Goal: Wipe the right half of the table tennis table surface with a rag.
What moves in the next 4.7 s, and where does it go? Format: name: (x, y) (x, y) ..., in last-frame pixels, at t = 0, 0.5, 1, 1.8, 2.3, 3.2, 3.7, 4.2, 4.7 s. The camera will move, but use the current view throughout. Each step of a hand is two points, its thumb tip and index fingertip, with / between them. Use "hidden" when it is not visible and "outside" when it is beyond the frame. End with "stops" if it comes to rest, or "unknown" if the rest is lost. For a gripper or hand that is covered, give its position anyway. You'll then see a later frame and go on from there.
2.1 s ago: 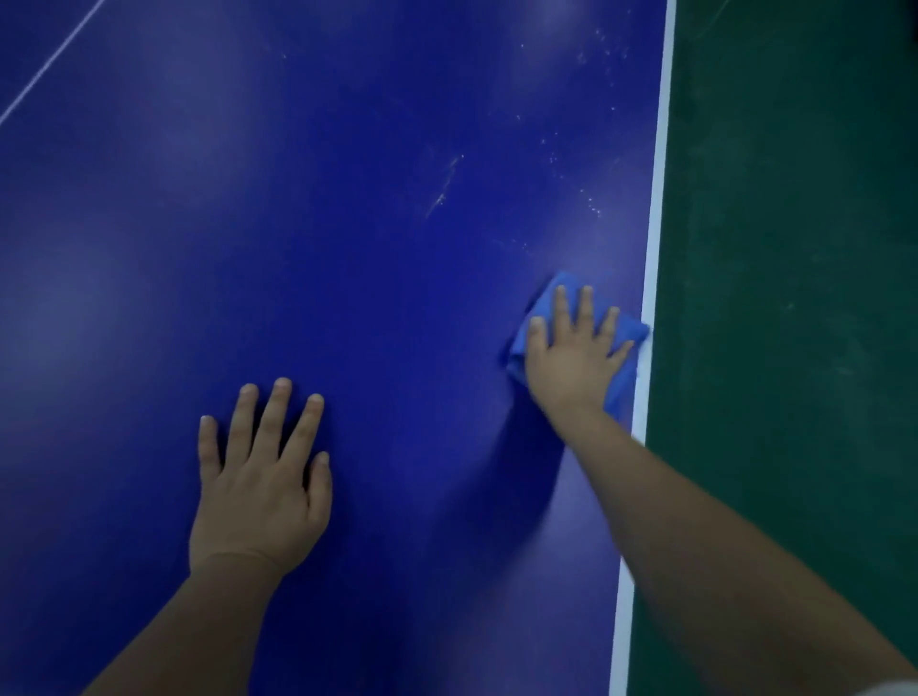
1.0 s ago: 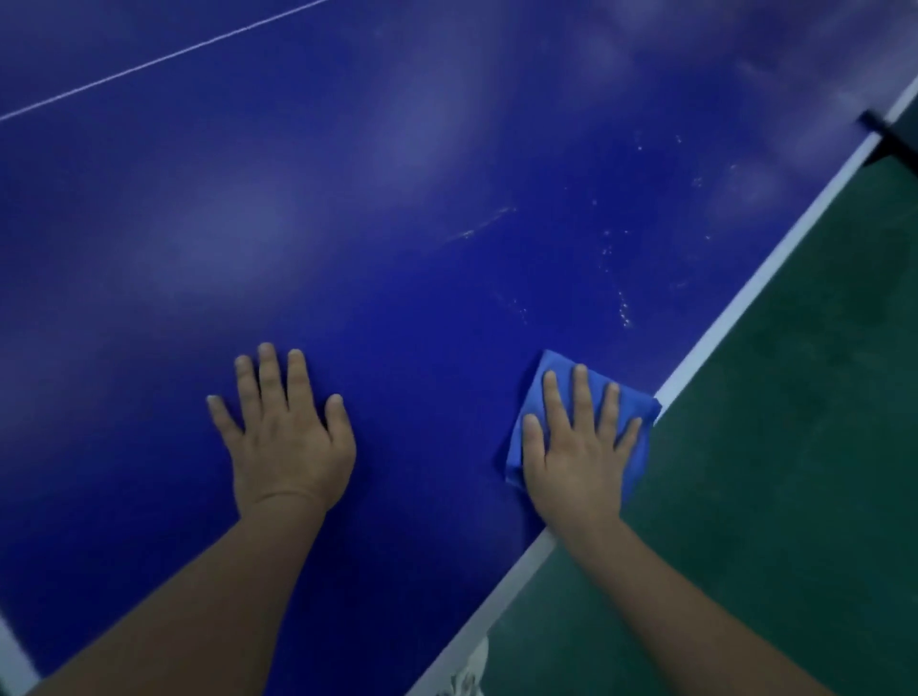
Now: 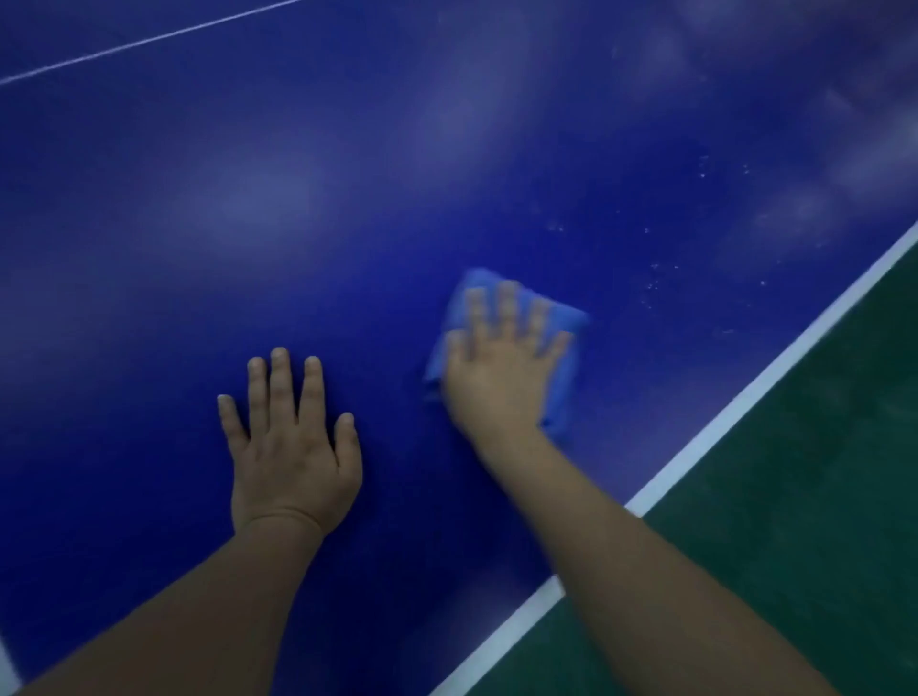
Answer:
blue folded rag: (506, 349) (673, 364) (688, 389) (570, 355) (635, 347) (695, 309) (627, 233) (567, 292) (616, 233)
left hand: (342, 413)/(303, 358) (342, 414)/(314, 358) (355, 416)/(333, 357) (356, 414)/(329, 360) (494, 347)/(440, 313) (494, 351)/(440, 320) stops
right hand: (463, 333)/(485, 288) (634, 329)/(664, 302) (652, 358)/(682, 328) (516, 360)/(514, 314) (591, 354)/(582, 312) (651, 314)/(643, 278) (589, 233)/(588, 193) (535, 320)/(509, 284) (575, 239)/(574, 200)

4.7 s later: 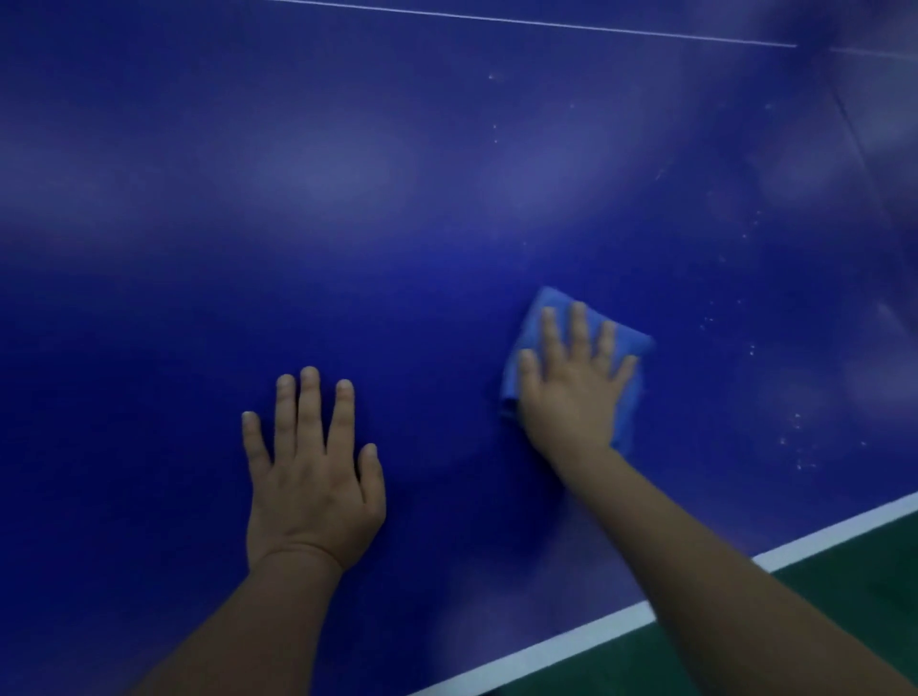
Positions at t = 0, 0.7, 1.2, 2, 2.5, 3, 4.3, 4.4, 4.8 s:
blue folded rag: (575, 369) (623, 263) (615, 247) (392, 188) (498, 167) (534, 149) (621, 101) (550, 96) (622, 72)
left hand: (363, 448)/(333, 389) (369, 447)/(332, 394) (371, 309)/(317, 261) (364, 297)/(323, 263) (367, 295)/(325, 259) (365, 300)/(327, 262) (368, 298)/(328, 260) stops
right hand: (527, 357)/(549, 313) (587, 241)/(609, 212) (581, 220)/(606, 192) (345, 203)/(326, 162) (450, 170)/(447, 137) (495, 131)/(514, 99) (593, 73)/(619, 66) (520, 72)/(543, 48) (588, 60)/(601, 38)

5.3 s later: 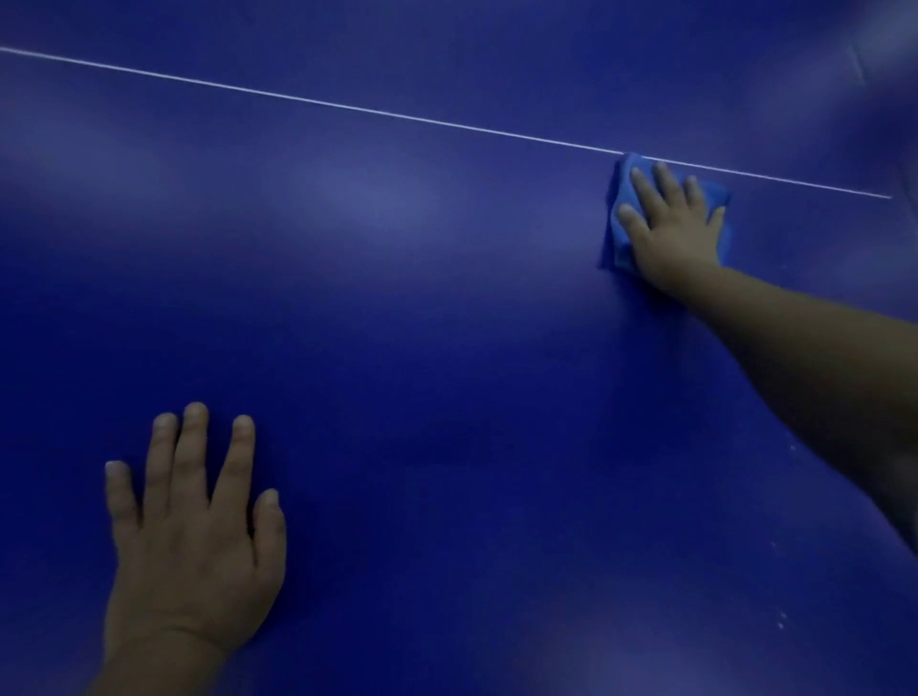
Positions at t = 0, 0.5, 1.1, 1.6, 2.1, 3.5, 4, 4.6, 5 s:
blue folded rag: (668, 220) (686, 328) (727, 428) outside outside outside outside outside (674, 464)
left hand: (268, 487)/(235, 423) (270, 489)/(234, 415) (263, 544)/(223, 451) outside/(391, 638) outside/(399, 639) outside/(496, 682) outside/(495, 678) outside/(487, 674) outside/(487, 677)
right hand: (624, 207)/(639, 169) (632, 323)/(632, 275) (677, 410)/(690, 364) outside/(607, 609) outside outside outside outside (631, 449)/(650, 399)

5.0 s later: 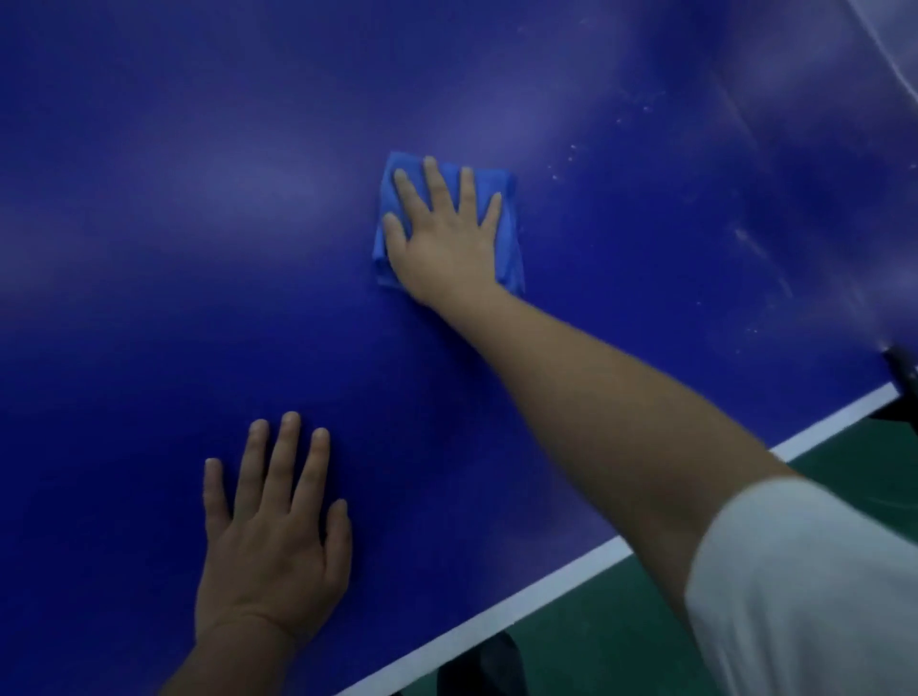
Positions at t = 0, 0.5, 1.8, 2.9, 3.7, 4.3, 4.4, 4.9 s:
blue folded rag: (449, 225) (618, 324) (723, 365) (502, 208) (566, 82) (605, 88) (618, 94) (646, 117)
left hand: (338, 503)/(313, 435) (346, 505)/(315, 438) (449, 347)/(409, 301) (452, 351)/(411, 310) (447, 359)/(411, 309) (452, 354)/(412, 316) (453, 338)/(412, 309) (426, 192)/(367, 170)
right hand: (394, 217)/(409, 175) (573, 301)/(601, 264) (672, 354)/(678, 314) (454, 222)/(441, 184) (527, 74)/(538, 43) (567, 80)/(575, 52) (581, 72)/(598, 51) (603, 115)/(604, 88)

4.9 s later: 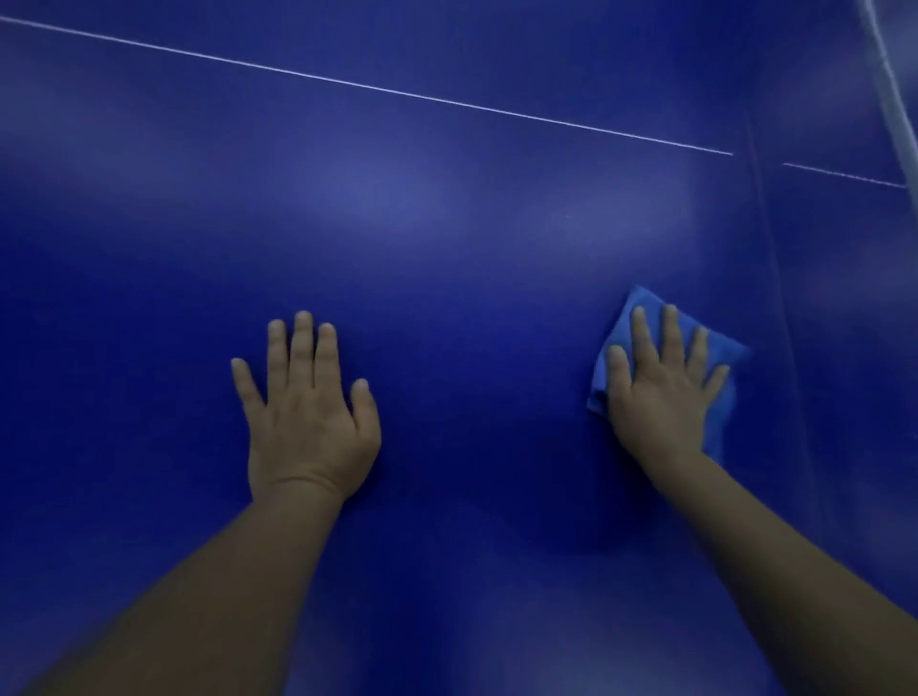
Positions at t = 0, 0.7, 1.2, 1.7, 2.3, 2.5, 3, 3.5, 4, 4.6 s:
blue folded rag: (668, 372) (642, 198) (622, 210) (637, 146) (657, 184) (628, 393) (690, 501) (645, 577) (613, 679) (592, 405)
left hand: (358, 380)/(317, 325) (364, 384)/(322, 334) (365, 384)/(322, 336) (368, 382)/(323, 335) (365, 384)/(322, 336) (365, 384)/(322, 336) (360, 386)/(320, 334) (429, 639)/(414, 536) (432, 652)/(433, 559) (433, 649)/(433, 554)
right hand: (616, 352)/(639, 312) (609, 173)/(636, 152) (581, 198)/(600, 164) (588, 138)/(601, 105) (606, 178)/(615, 140) (588, 427)/(560, 381) (625, 509)/(621, 447) (586, 562)/(607, 499) (557, 653)/(591, 588) (550, 383)/(579, 344)

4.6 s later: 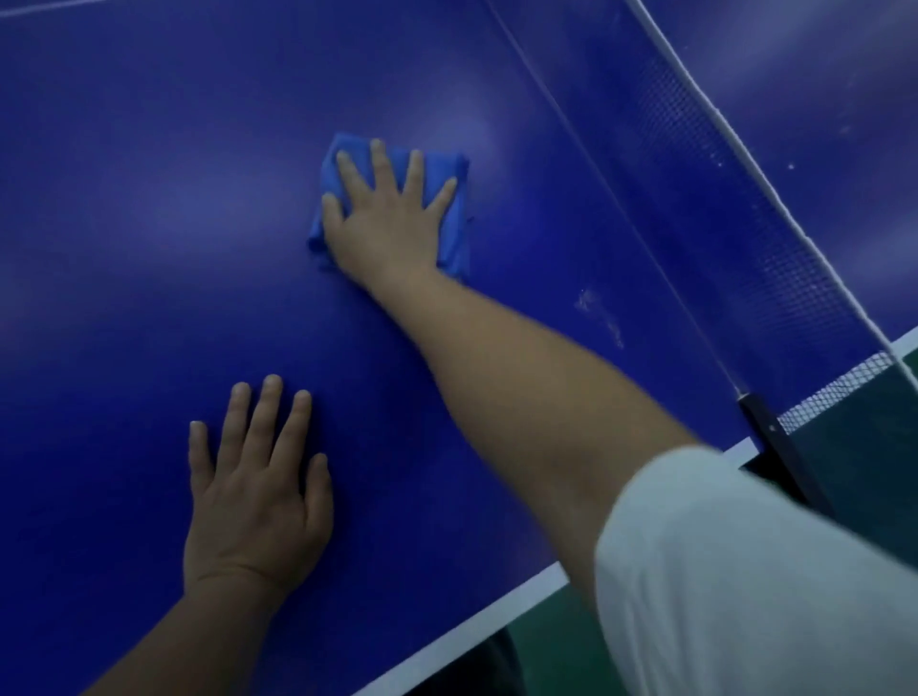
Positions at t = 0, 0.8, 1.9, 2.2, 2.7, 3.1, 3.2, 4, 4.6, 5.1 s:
blue folded rag: (393, 211) (601, 365) (759, 562) (711, 444) (554, 343) (733, 502) (709, 475) (648, 411) (565, 414) (656, 399)
right hand: (333, 201)/(352, 161) (552, 345)/(576, 302) (762, 547)/(759, 520) (717, 432)/(728, 410) (521, 315)/(537, 281) (753, 499)/(747, 494) (719, 466)/(738, 446) (624, 375)/(637, 348) (541, 381)/(559, 345) (618, 369)/(649, 337)

